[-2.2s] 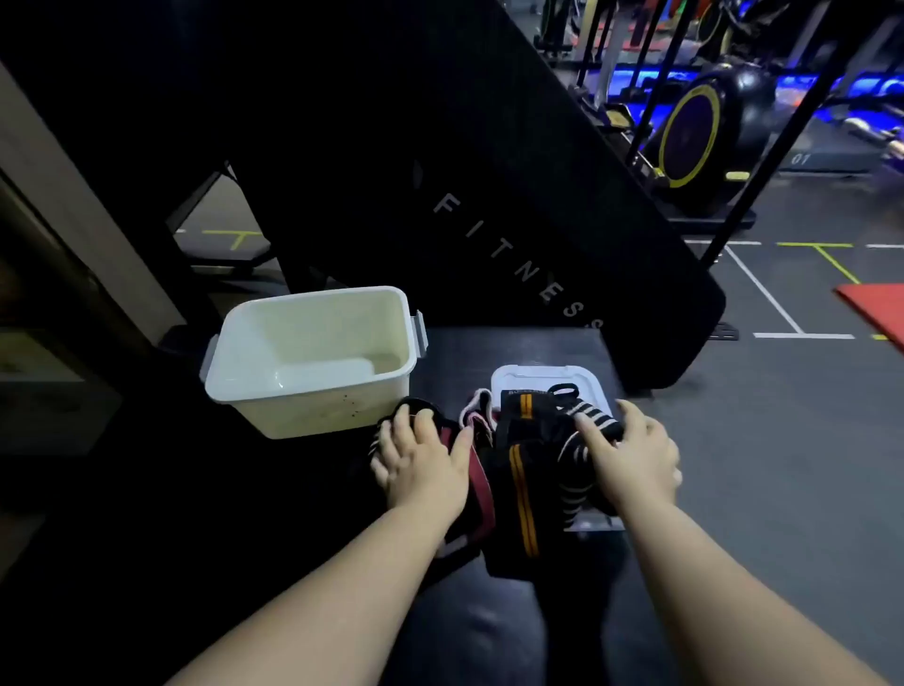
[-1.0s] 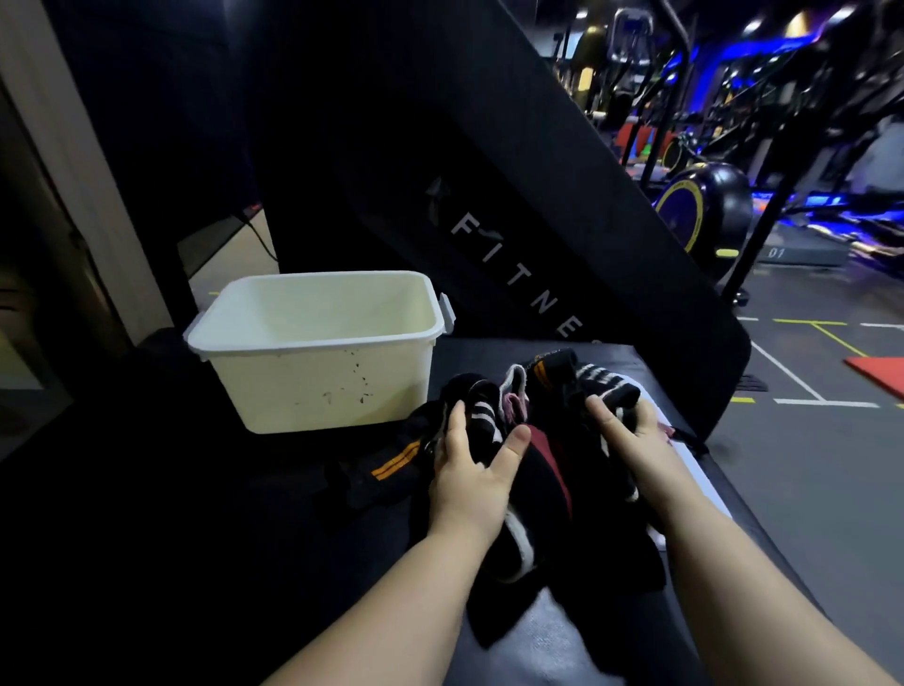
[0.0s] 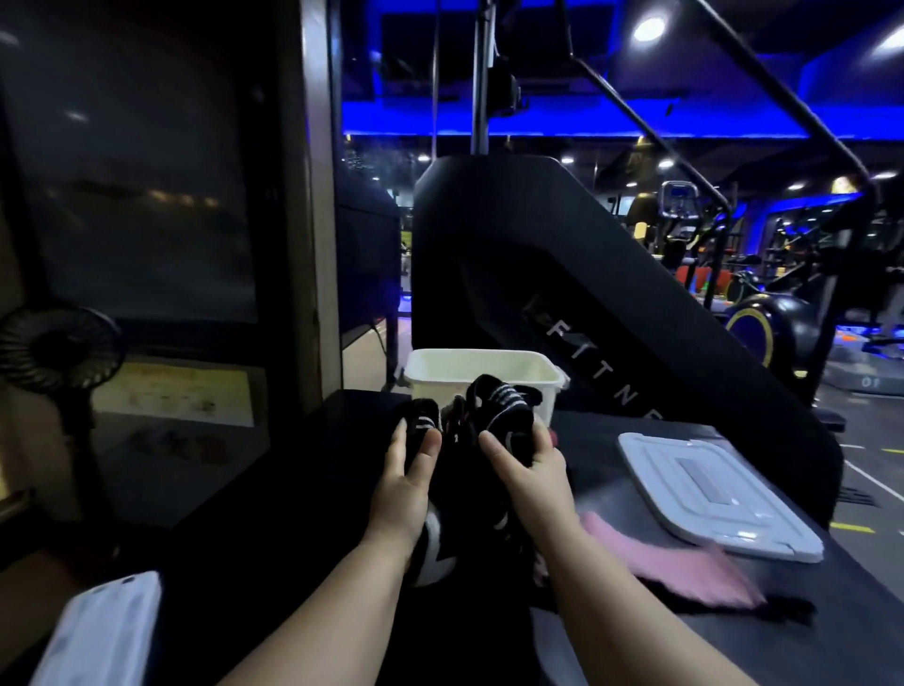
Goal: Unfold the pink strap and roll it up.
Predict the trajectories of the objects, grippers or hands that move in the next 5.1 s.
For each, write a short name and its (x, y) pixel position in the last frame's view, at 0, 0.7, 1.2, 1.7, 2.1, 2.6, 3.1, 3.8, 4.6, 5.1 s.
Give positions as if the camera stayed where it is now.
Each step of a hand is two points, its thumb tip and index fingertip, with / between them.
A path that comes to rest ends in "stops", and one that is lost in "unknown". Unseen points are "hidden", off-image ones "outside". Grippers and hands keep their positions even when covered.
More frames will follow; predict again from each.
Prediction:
bundle of black striped wrist wraps: (469, 460) (401, 464) (392, 460) (391, 462) (388, 462) (395, 479) stops
pink wrist strap: (671, 569) (548, 543) (548, 543) (548, 543) (548, 543) (597, 576) (624, 617) (671, 657) (665, 680) (642, 660)
left hand: (441, 424)/(409, 411) (381, 436)/(349, 416) (367, 434)/(346, 411) (361, 446)/(331, 428) (441, 471)/(408, 442) (492, 538)/(485, 506) (541, 588)/(525, 537) (650, 617)/(628, 578) (574, 615)/(608, 611) (647, 657)/(609, 640)
right hand: (477, 431)/(507, 409) (426, 428)/(422, 421) (414, 428)/(409, 417) (427, 435)/(437, 418) (490, 471)/(502, 461) (553, 561)/(551, 506) (573, 607)/(576, 541) (713, 641)/(719, 616) (678, 649)/(672, 614) (629, 590)/(630, 575)

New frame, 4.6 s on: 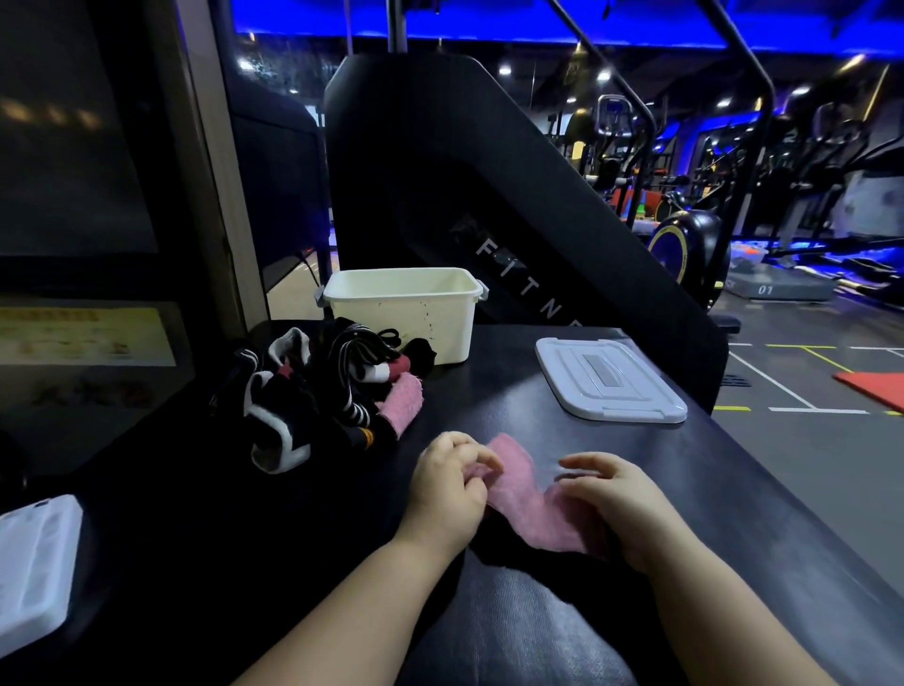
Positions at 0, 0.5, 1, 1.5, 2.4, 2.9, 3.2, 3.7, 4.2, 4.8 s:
pink wrist strap: (534, 504) (513, 489) (504, 489) (473, 483) (460, 483) (426, 480) (424, 482) (452, 474) (468, 501) (452, 541)
left hand: (477, 477)/(503, 469) (530, 496)/(502, 489) (489, 488)/(487, 481) (453, 482)/(453, 443) (431, 417)/(432, 433) (424, 429)/(398, 410) (384, 449)/(408, 411) (401, 487)/(439, 423) (419, 445)/(429, 424) (366, 472)/(343, 461)
right hand: (559, 490)/(556, 467) (519, 450)/(521, 439) (523, 464)/(528, 442) (510, 464)/(499, 465) (497, 510)/(503, 462) (499, 487)/(515, 487) (506, 478)/(528, 491) (529, 460)/(525, 470) (538, 452)/(530, 466) (569, 495)/(572, 501)

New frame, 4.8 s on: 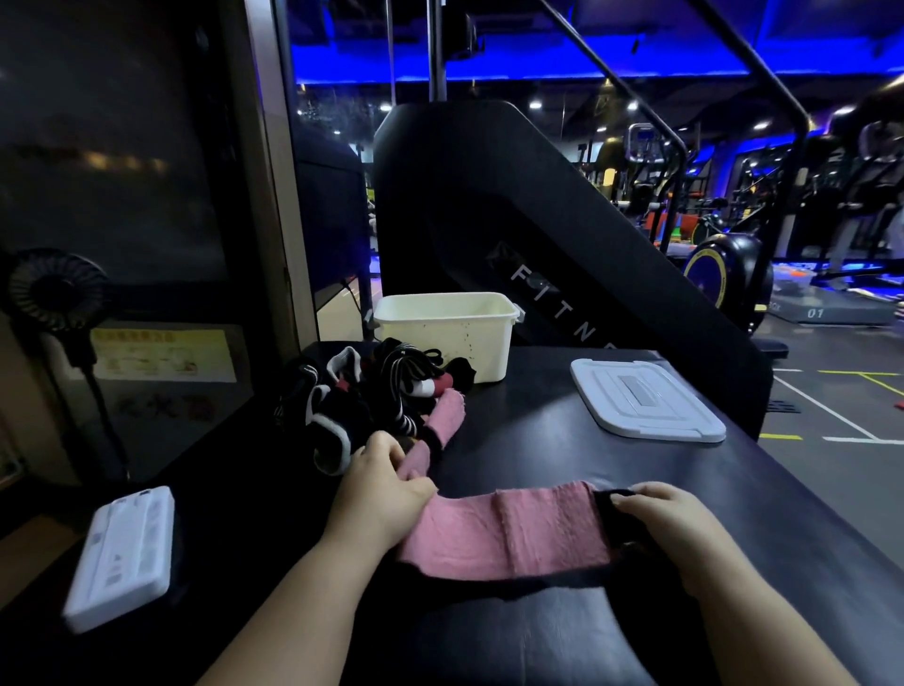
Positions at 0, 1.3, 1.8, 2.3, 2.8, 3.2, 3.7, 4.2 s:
pink wrist strap: (501, 533) (538, 568) (549, 567) (562, 569) (564, 575) (548, 572) (537, 576) (525, 578)
left hand: (419, 475)/(399, 464) (623, 598)/(595, 534) (633, 597)/(601, 532) (618, 573)/(602, 523) (560, 553)/(557, 521) (536, 565)/(531, 483) (523, 566)/(489, 486) (479, 552)/(474, 494)
right hand: (608, 505)/(611, 512) (694, 557)/(721, 560) (758, 561)/(747, 535) (640, 568)/(632, 530) (640, 579)/(617, 560) (599, 557)/(595, 547) (589, 575)/(583, 520) (587, 579)/(578, 519)

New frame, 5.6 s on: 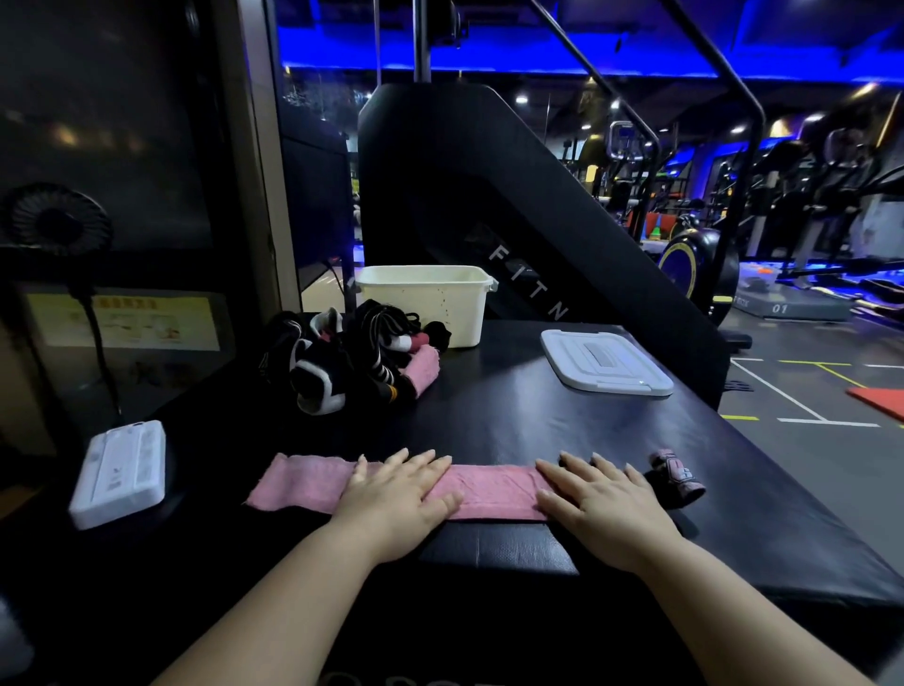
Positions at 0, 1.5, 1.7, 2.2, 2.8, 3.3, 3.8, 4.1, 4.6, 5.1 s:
pink wrist strap: (477, 491) (466, 486) (458, 484) (454, 483) (423, 486) stops
pink wrist strap: (420, 369) (420, 369) (420, 369) (420, 369) (420, 369) (416, 371) (429, 376) (431, 388) (438, 387) (436, 382)
left hand: (458, 491)/(449, 450) (453, 486)/(445, 444) (401, 471)/(376, 436) (397, 463)/(370, 436) (424, 365)/(416, 357) (397, 370)/(401, 351) (401, 368)/(401, 350) (405, 363)/(405, 347) (434, 356)/(428, 322) (409, 346)/(401, 345)
right hand: (536, 493)/(534, 455) (492, 476)/(484, 450) (474, 497)/(482, 456) (480, 493)/(479, 456) (459, 373)/(452, 382) (408, 338)/(416, 360) (444, 374)/(441, 358) (450, 395)/(444, 392) (444, 386)/(447, 377) (452, 386)/(440, 381)

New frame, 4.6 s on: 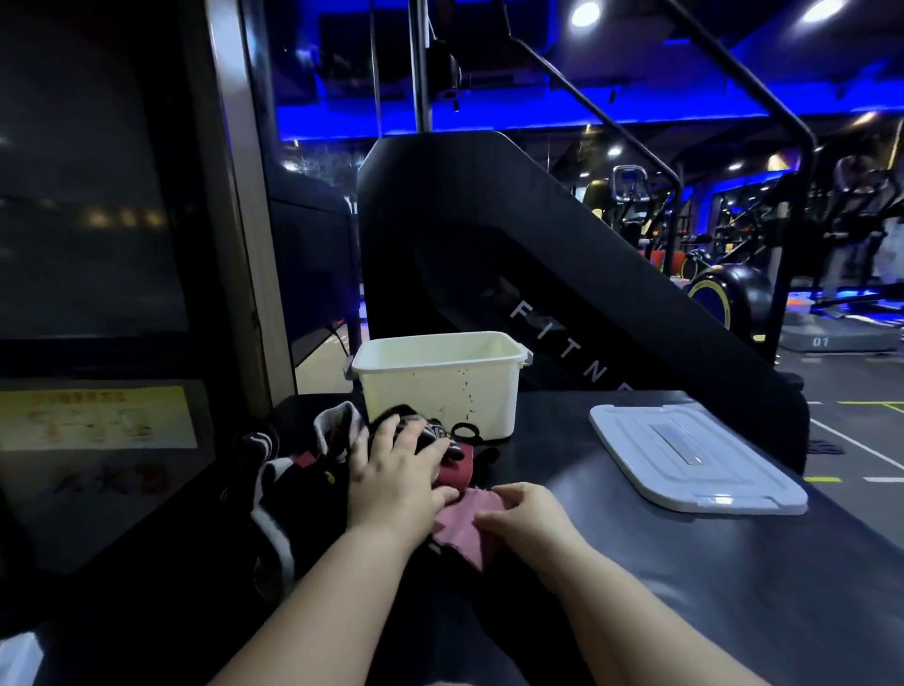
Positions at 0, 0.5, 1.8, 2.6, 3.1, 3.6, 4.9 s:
pink wrist strap: (470, 523) (467, 518) (482, 533) (479, 531) (485, 539) (481, 537) (509, 552)
left hand: (461, 476)/(449, 424) (424, 459)/(414, 456) (438, 490)/(427, 453) (405, 456)/(402, 450) (417, 485)/(446, 454) (445, 477)/(444, 451) (423, 475)/(477, 453)
right hand: (479, 522)/(480, 504) (491, 523)/(473, 516) (513, 540)/(501, 528) (518, 538)/(503, 530) (515, 542)/(503, 491) (484, 528)/(516, 537) (511, 542)/(521, 498)

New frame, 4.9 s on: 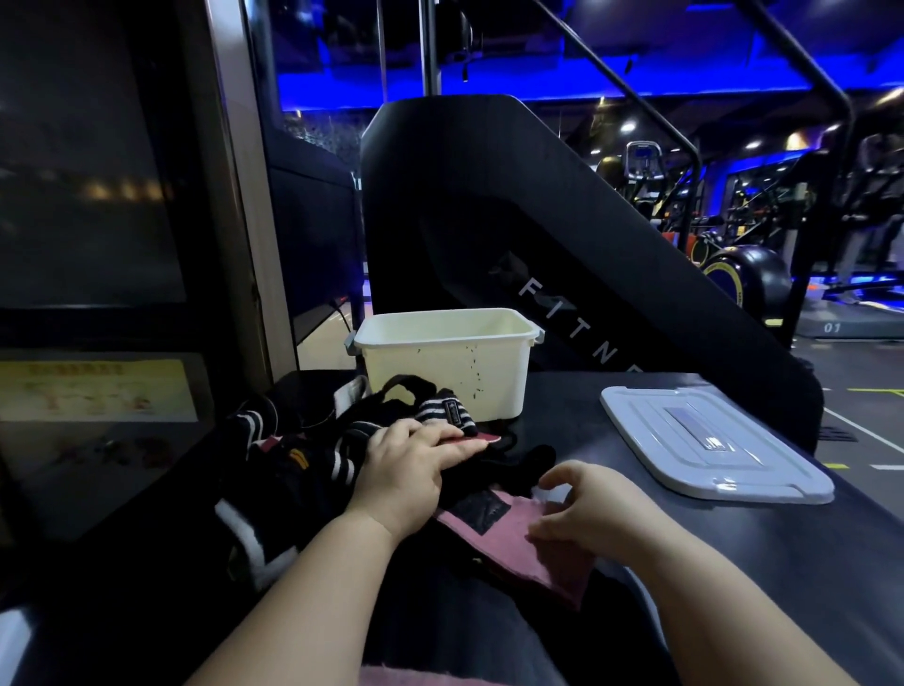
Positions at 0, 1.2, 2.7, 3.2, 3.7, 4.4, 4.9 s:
bundle of black striped wrist wraps: (346, 470) (352, 470) (330, 448) (328, 465) (325, 465) stops
pink wrist strap: (518, 537) (512, 551) (560, 525) (527, 528) (515, 545) (503, 543) (504, 541)
left hand: (429, 455)/(486, 433) (453, 463)/(471, 455) (407, 447)/(420, 449) (449, 462)/(448, 447) (444, 449)/(450, 442) (437, 450)/(449, 443) (388, 461)/(431, 437)
right hand: (522, 527)/(532, 481) (482, 541)/(486, 489) (590, 542)/(568, 492) (512, 498)/(532, 477) (489, 522)/(482, 450) (482, 518)/(488, 488) (492, 509)/(484, 474)

